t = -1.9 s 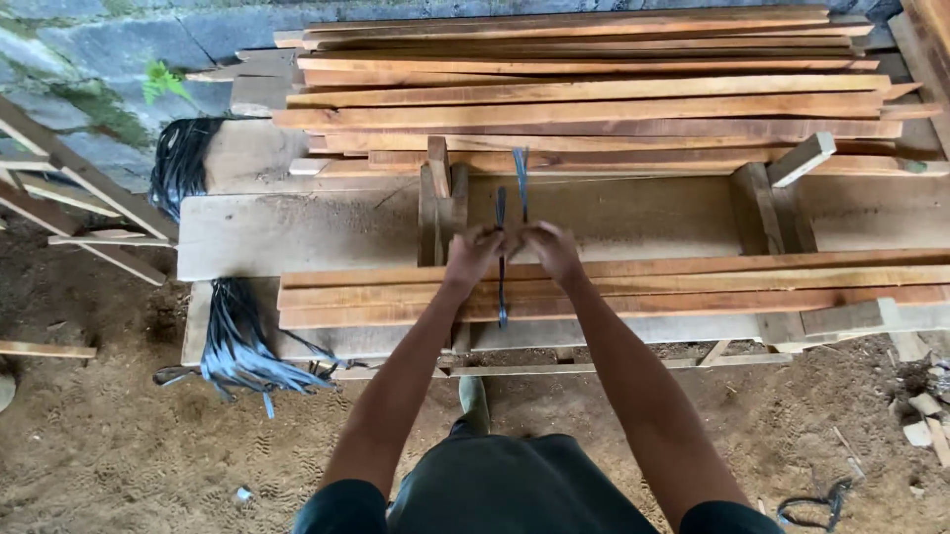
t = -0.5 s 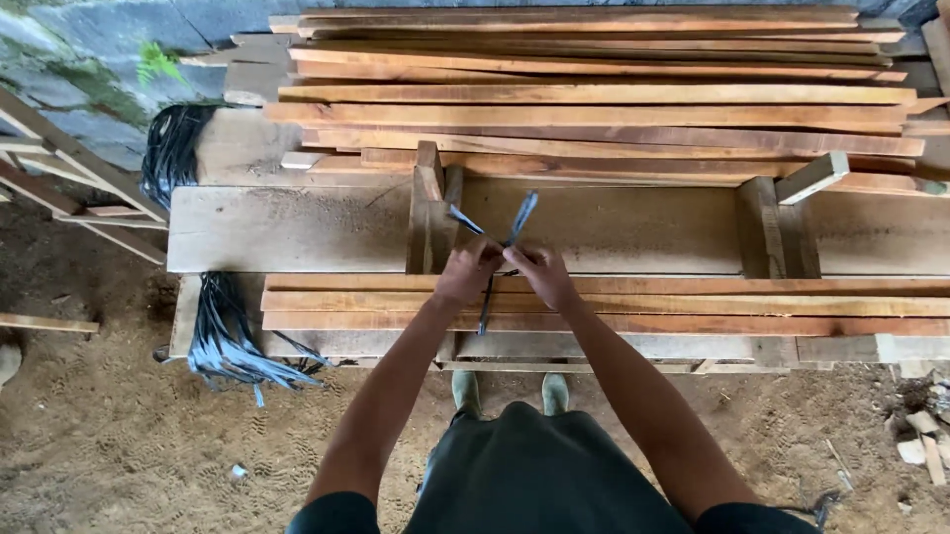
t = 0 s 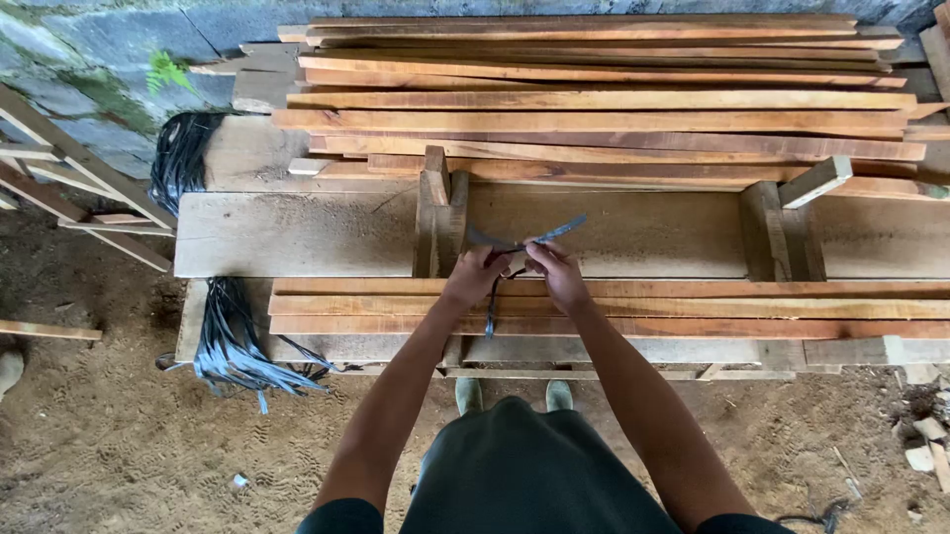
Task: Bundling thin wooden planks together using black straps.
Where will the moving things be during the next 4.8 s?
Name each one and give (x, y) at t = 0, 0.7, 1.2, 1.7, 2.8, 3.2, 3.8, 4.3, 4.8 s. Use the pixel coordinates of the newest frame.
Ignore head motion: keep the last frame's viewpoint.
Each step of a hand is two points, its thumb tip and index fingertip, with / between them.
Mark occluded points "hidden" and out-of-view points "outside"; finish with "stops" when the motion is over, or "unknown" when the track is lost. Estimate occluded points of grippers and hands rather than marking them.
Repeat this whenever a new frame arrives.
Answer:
left hand: (506, 259)/(507, 259) (509, 252)/(513, 260) (495, 245)/(494, 239) (500, 251)/(500, 256) (503, 248)/(496, 271) (501, 245)/(493, 267) (497, 250)/(496, 256) (490, 246)/(493, 256) (495, 254)/(498, 266)
right hand: (528, 247)/(524, 244) (520, 253)/(519, 251) (509, 263)/(501, 256) (511, 263)/(515, 261) (513, 223)/(514, 237) (513, 240)/(512, 247) (523, 225)/(518, 242) (515, 245)/(514, 244) (516, 240)/(514, 241)

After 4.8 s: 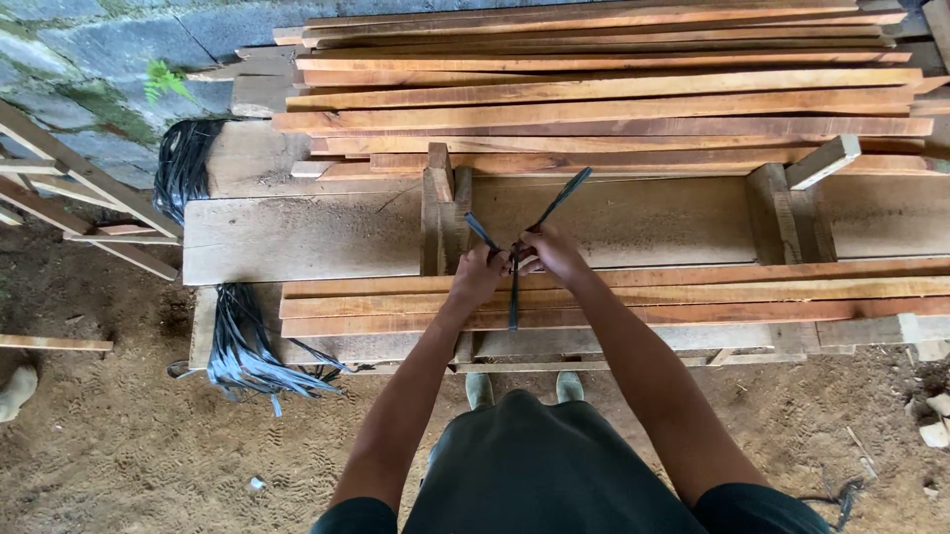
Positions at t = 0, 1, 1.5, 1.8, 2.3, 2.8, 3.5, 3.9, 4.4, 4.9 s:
bundle of thin wooden planks: (620, 297) (620, 297) (620, 297) (620, 297) (620, 297) (620, 297) (620, 297) (620, 297) (620, 297) (594, 285)
black strap: (515, 261) (513, 264) (510, 276) (513, 270) (507, 278) (506, 272) (507, 280) (501, 275) (497, 266) (492, 274)
left hand: (500, 249)/(503, 261) (505, 254)/(503, 258) (491, 300)/(489, 288) (502, 235)/(500, 260) (486, 264)/(497, 288) (492, 267)/(501, 292) (481, 248)/(497, 266) (481, 253)/(489, 282) (487, 266)/(484, 293) (476, 273)/(485, 305)
right hand: (521, 234)/(519, 236) (513, 232)/(525, 242) (513, 236)/(520, 241) (521, 230)/(526, 233) (504, 232)/(515, 233) (508, 221)/(514, 225) (512, 214)/(512, 228) (506, 197)/(510, 210) (497, 200)/(497, 221) (475, 215)/(483, 231)

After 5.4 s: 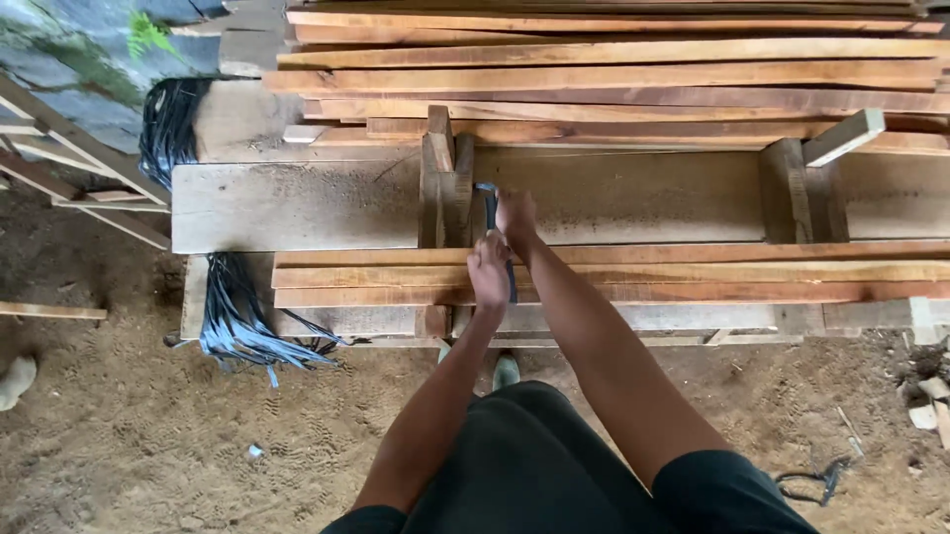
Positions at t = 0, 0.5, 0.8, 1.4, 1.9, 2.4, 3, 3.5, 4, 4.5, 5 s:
bundle of thin wooden planks: (617, 274) (621, 276) (616, 275) (623, 281) (626, 292) (621, 290) (623, 282) (622, 299) (610, 292) stops
black strap: (506, 258) (505, 260) (505, 261) (507, 266) (507, 278) (506, 275) (501, 265) (504, 282) (499, 277) (500, 270) (501, 278)
left hand: (487, 233)/(503, 248) (491, 252)/(498, 278) (490, 255)/(499, 283) (485, 244)/(492, 267) (489, 272)/(500, 295) (491, 271)/(505, 300) (490, 243)/(492, 267) (482, 269)/(497, 299) (480, 260)/(495, 288) (483, 248)/(493, 273) (472, 262)/(491, 284)
right hand: (499, 202)/(498, 206) (505, 183)/(520, 195) (489, 197)/(498, 210) (500, 195)/(502, 210) (491, 200)/(500, 228) (482, 213)/(492, 230) (493, 190)/(496, 208) (493, 207)/(493, 229) (478, 211)/(484, 230) (490, 188)/(488, 206) (487, 200)/(487, 221)

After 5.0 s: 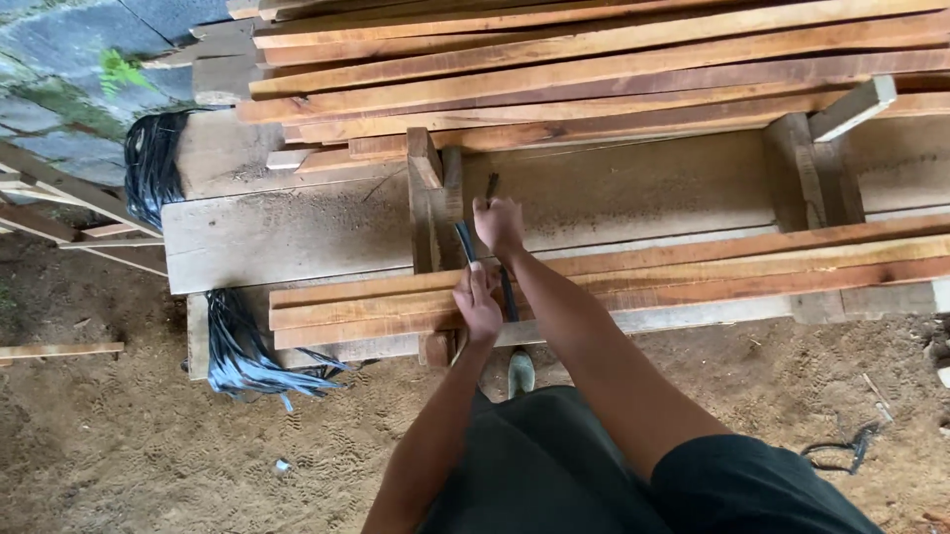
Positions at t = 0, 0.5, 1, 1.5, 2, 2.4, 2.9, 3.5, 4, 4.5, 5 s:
bundle of thin wooden planks: (615, 279) (615, 283) (647, 286) stops
black strap: (502, 276) (508, 278) (511, 267) (514, 279) (517, 278) (517, 277) (521, 274) (519, 276) (519, 270) (521, 273) (522, 278)
left hand: (471, 264)/(491, 284) (485, 265)/(504, 289) (502, 227)/(488, 230) (483, 221)/(490, 234) (505, 249)/(503, 259) (508, 245)/(511, 249) (518, 267)/(519, 252) (523, 264)/(518, 252) (521, 260)/(516, 253) (517, 264)/(504, 256) (517, 273)/(510, 274)
right hand: (483, 199)/(484, 220) (493, 200)/(498, 221) (537, 216)/(531, 226) (519, 288)/(519, 280) (524, 279)/(517, 269) (524, 290)/(520, 281) (548, 253)/(546, 276) (498, 210)/(491, 219) (530, 263)/(520, 252) (528, 263)/(521, 258) (523, 269)/(520, 262)

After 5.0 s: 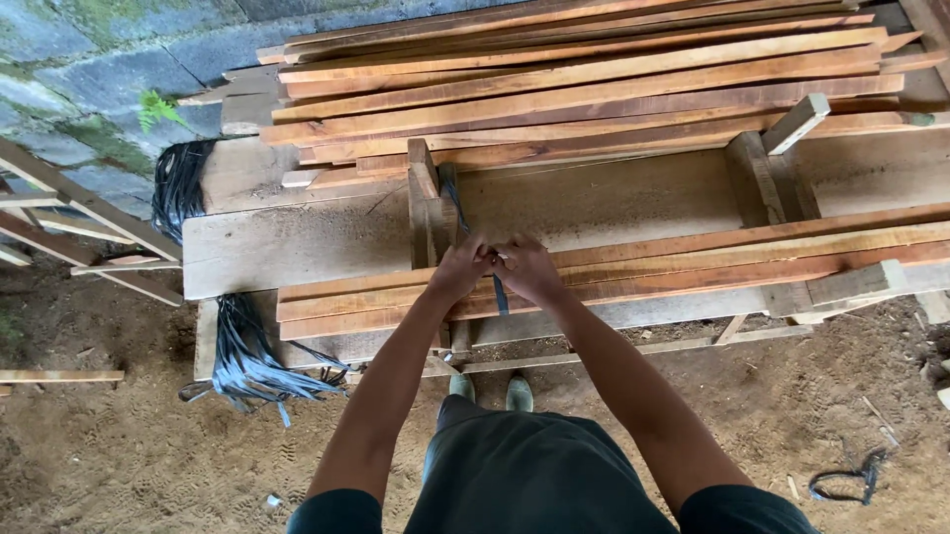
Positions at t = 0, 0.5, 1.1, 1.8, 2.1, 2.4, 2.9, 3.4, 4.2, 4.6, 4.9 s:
black strap: (494, 263) (497, 272) (495, 269) (500, 276) (503, 267) (498, 272) (496, 273) (497, 266) (499, 264) (495, 265) (485, 281)
left hand: (489, 257)/(482, 256) (488, 260)/(483, 237) (488, 258)/(490, 252) (493, 257)/(487, 257) (496, 262)/(490, 266) (499, 276)/(494, 276) (499, 270)/(497, 274) (494, 271)/(496, 276) (496, 274)/(498, 287) (483, 273)/(491, 265) (456, 258)/(451, 253)
right hand: (496, 256)/(493, 250) (496, 255)/(493, 258) (494, 244)/(507, 260) (492, 256)/(500, 243) (504, 248)/(503, 243) (501, 247)/(509, 243) (498, 242)/(505, 247) (498, 205)/(499, 219) (509, 206)/(511, 217) (496, 206)/(500, 222) (508, 257)/(521, 266)

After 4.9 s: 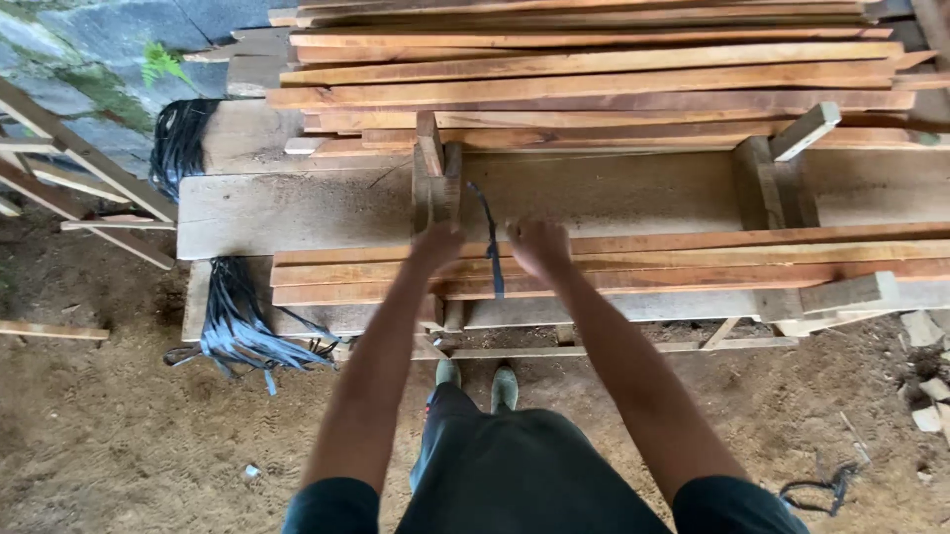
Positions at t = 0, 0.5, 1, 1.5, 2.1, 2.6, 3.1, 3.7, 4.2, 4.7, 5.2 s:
bundle of thin wooden planks: (612, 266) (609, 261) (603, 267) (615, 262) (609, 249) (608, 250) (614, 244) stops
black strap: hidden hidden hidden hidden (281, 283) (311, 279) (274, 303) (350, 315) (424, 351) (543, 344) (590, 282)
left hand: (459, 233)/(454, 229) (436, 231)/(423, 241) (429, 242)/(423, 244) (415, 284)/(410, 249) (341, 301)/(341, 295) (323, 281)/(325, 274) (291, 303)/(294, 298) (403, 329)/(402, 327) (425, 323)/(438, 344) (464, 307)/(482, 307) (495, 255)/(512, 255)
right hand: (512, 231)/(524, 243) (511, 232)/(527, 251) (516, 233)/(528, 240) (500, 245)/(508, 235) (431, 249)/(462, 245) (428, 249)/(457, 247) (437, 253)/(455, 247) (414, 328)/(417, 356) (489, 375)/(498, 395) (678, 359)/(672, 361) (771, 314)/(764, 312)

